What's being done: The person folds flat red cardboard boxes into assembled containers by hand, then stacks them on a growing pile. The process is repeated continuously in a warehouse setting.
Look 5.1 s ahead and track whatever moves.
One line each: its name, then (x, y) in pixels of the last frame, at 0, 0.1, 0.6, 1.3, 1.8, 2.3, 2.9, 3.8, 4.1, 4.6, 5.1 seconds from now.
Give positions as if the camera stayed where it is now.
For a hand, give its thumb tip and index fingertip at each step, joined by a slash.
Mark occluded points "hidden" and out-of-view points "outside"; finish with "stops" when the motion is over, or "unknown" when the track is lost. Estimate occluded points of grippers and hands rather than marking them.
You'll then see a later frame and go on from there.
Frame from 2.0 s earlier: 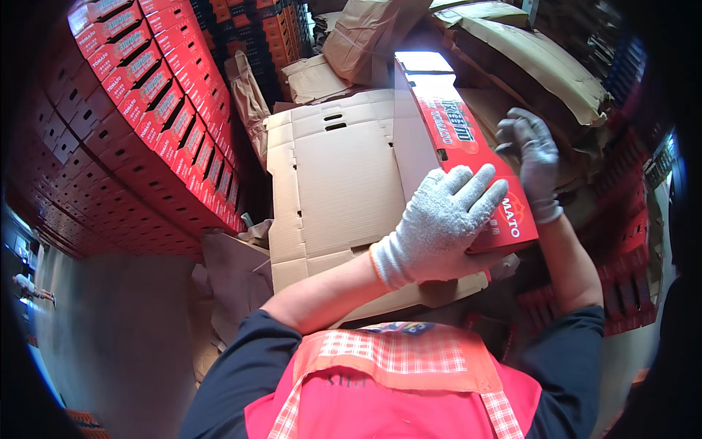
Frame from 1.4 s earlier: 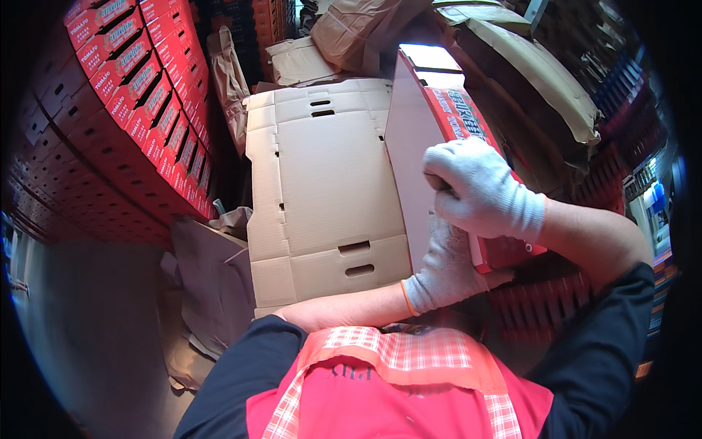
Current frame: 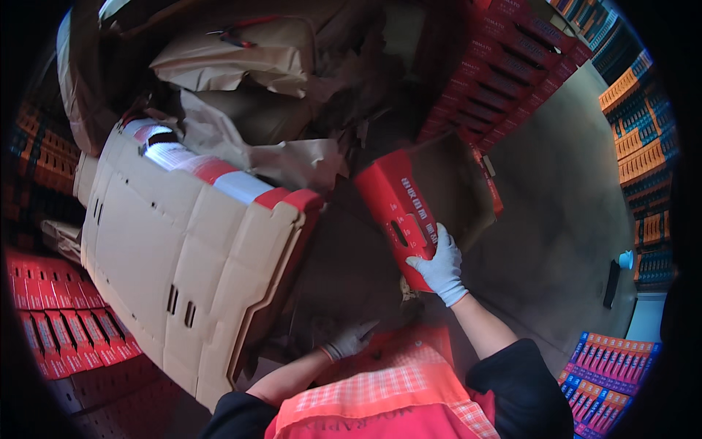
red cardboard tomato box (folded from a flat blank): (170, 247) (170, 247) (170, 247) (170, 247) (170, 247) (170, 247) (172, 239) (172, 241) (152, 253) (122, 267) (156, 273)
left hand: (372, 331)/(379, 315) (382, 308)/(387, 297) (393, 250)/(393, 247) (398, 257)/(398, 257) (423, 295)/(426, 282) (369, 322)/(358, 293) (145, 319)/(156, 312) (162, 281)/(146, 283) (146, 336)/(120, 329) (123, 329)/(126, 342) (212, 383)/(215, 376)
right hand: (408, 261)/(436, 224) (415, 253)/(435, 222) (415, 249)/(426, 228) (420, 262)/(427, 241) (421, 255)/(423, 239) (379, 288)/(372, 279) (198, 176)/(208, 133) (198, 221)/(185, 180) (193, 121)/(163, 126) (154, 195)/(119, 173) (275, 283)/(270, 274)

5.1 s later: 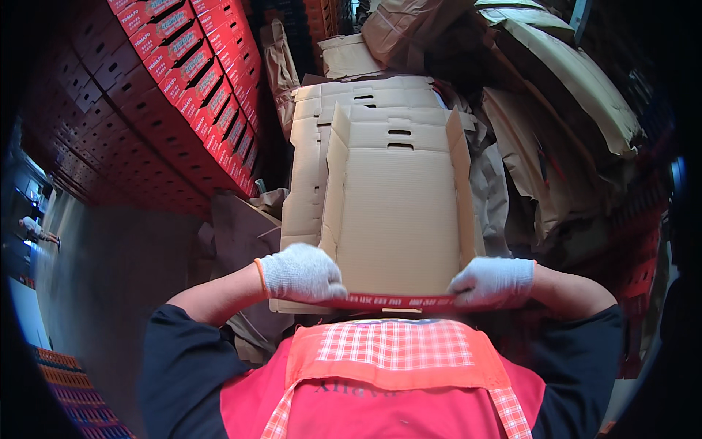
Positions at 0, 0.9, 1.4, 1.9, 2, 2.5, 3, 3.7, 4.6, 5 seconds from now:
red cardboard tomato box (folded from a flat blank): (397, 209) (365, 174) (364, 185) (356, 175) (357, 182) (379, 171) (455, 146) (438, 135) (391, 211) (408, 187)
left hand: (337, 294)/(331, 288) (423, 274)/(430, 276) (435, 233)/(418, 144) (455, 225)/(427, 150) (456, 225)/(431, 134) (343, 313)/(335, 206) (487, 252)/(502, 171) (506, 267)/(485, 190) (285, 223)/(298, 192) (360, 205)/(354, 194)
right hand: (461, 306)/(450, 296) (426, 203)/(397, 130) (458, 134)/(460, 103) (443, 122)/(454, 124) (433, 121)/(436, 124) (466, 126)/(459, 90) (515, 153)/(500, 147) (415, 187)/(408, 175) (475, 217)/(462, 205) (453, 222)/(464, 192)

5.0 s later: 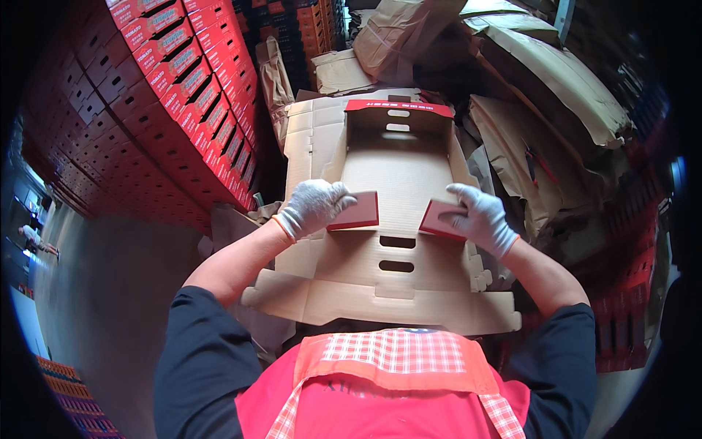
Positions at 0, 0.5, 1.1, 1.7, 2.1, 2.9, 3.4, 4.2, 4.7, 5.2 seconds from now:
red cardboard tomato box (folded from a flat blank): (397, 192) (389, 219) (417, 174) (361, 195) (355, 190) (360, 203) (363, 200) (460, 162) (443, 153) (366, 176)
left hand: (352, 211)/(346, 201) (295, 294)/(316, 278) (337, 244)/(348, 236) (438, 248)/(417, 173) (453, 227)/(426, 164) (375, 135)/(374, 87) (336, 166)/(338, 106) (490, 266)/(515, 195) (502, 280)/(471, 192) (342, 264)/(315, 216)
right hand: (441, 223)/(451, 194) (464, 308)/(447, 274) (486, 176)/(469, 145) (412, 125)/(426, 102) (470, 134)/(481, 139) (425, 98)/(426, 82) (411, 182)/(380, 126) (539, 149)/(525, 133) (447, 196)/(454, 188) (363, 214)/(355, 172)

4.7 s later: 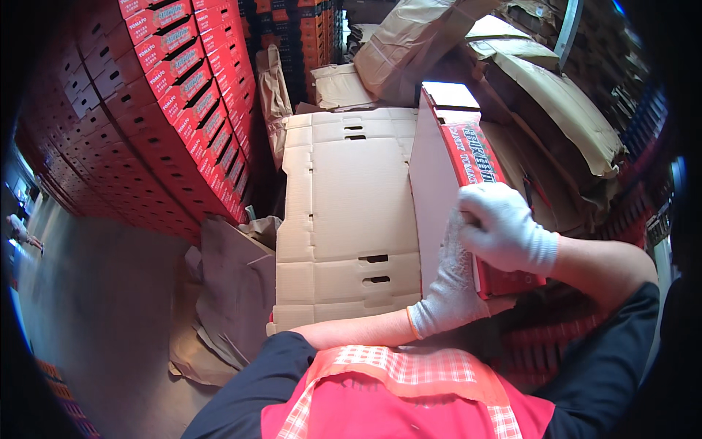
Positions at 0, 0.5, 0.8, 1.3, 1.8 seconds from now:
red cardboard tomato box (folded from a flat blank): (461, 187) (381, 204) (361, 213) (518, 352) (473, 382)
left hand: (507, 306)/(484, 225) (352, 291)/(327, 243) (303, 302)/(274, 270) (380, 390)/(392, 383) (412, 394)/(418, 392)
right hand: (463, 229)/(471, 223) (389, 249)/(380, 204) (384, 293)/(377, 252) (468, 388)/(504, 374) (439, 400)/(461, 393)

